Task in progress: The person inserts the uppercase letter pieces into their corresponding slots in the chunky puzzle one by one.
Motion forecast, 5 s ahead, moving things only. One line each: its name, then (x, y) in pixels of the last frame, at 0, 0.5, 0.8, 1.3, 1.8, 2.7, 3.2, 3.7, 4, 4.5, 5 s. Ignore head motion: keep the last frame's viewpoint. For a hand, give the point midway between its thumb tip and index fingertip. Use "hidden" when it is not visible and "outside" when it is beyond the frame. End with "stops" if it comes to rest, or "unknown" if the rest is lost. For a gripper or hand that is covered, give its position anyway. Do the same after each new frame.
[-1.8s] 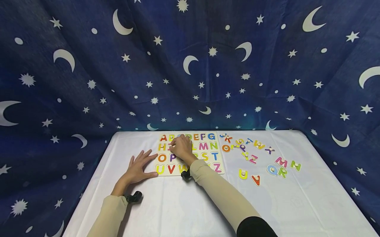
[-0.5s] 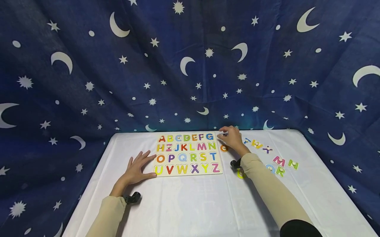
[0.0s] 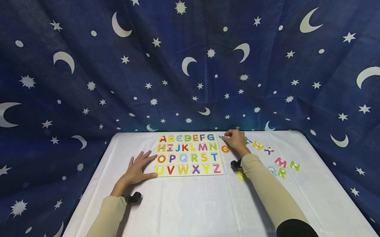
blue letter J piece: (223, 137) (223, 137) (223, 136) (221, 136) (211, 133) (186, 140) (179, 148) stops
right hand: (226, 137) (225, 137) (225, 137) (224, 135) (213, 131) (186, 140) (179, 147) stops

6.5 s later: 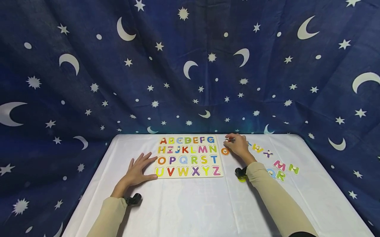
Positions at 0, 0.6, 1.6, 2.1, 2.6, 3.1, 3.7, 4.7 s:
red letter K piece: (227, 141) (227, 141) (227, 141) (215, 138) (195, 142) (186, 148) stops
right hand: (226, 141) (228, 143) (228, 141) (215, 138) (196, 143) (186, 148) stops

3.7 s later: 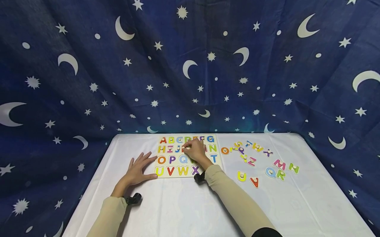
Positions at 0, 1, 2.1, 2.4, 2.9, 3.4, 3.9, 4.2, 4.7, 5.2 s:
yellow letter L piece: (233, 149) (233, 149) (233, 149) (233, 149) (233, 149) (233, 149) (233, 149) (232, 147) (221, 145) (203, 144)
right hand: (184, 149) (184, 149) (199, 142) (209, 141) (232, 144) (236, 149) (237, 148) (235, 146) (221, 143) (203, 143)

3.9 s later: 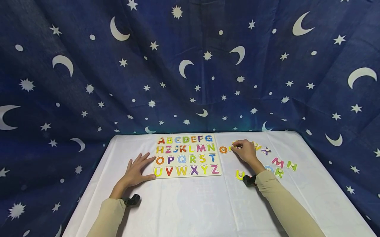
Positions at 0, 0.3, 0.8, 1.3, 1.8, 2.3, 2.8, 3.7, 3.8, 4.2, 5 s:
yellow letter L piece: (231, 148) (230, 146) (219, 144) (201, 144) (190, 148) stops
right hand: (235, 147) (233, 145) (219, 142) (201, 143) (191, 148) (190, 148) (190, 148) (198, 144) (200, 143) (214, 140) (260, 144)

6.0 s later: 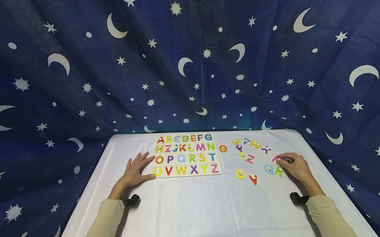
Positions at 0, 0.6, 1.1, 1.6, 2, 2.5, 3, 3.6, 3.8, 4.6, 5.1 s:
pink letter M piece: (277, 160) (277, 160) (277, 160) (271, 149) (257, 141) (237, 136) (217, 137) (201, 144) stops
right hand: (280, 160) (282, 161) (282, 161) (275, 148) (261, 140) (240, 135) (218, 136) (202, 144) (201, 145) stops

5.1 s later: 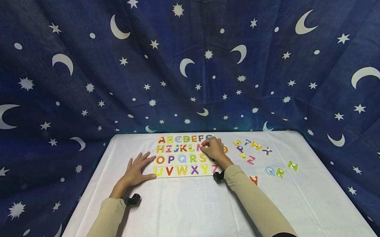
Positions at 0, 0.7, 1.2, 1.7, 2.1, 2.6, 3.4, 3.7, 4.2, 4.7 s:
green letter N piece: (293, 166) (293, 166) (293, 166) (293, 166) (293, 165) (293, 165) (293, 165) (286, 158) (262, 145) (240, 140)
right hand: (202, 148) (225, 144) (259, 146) (286, 153) (295, 163) (297, 166) (297, 166) (290, 159) (266, 145) (243, 139)

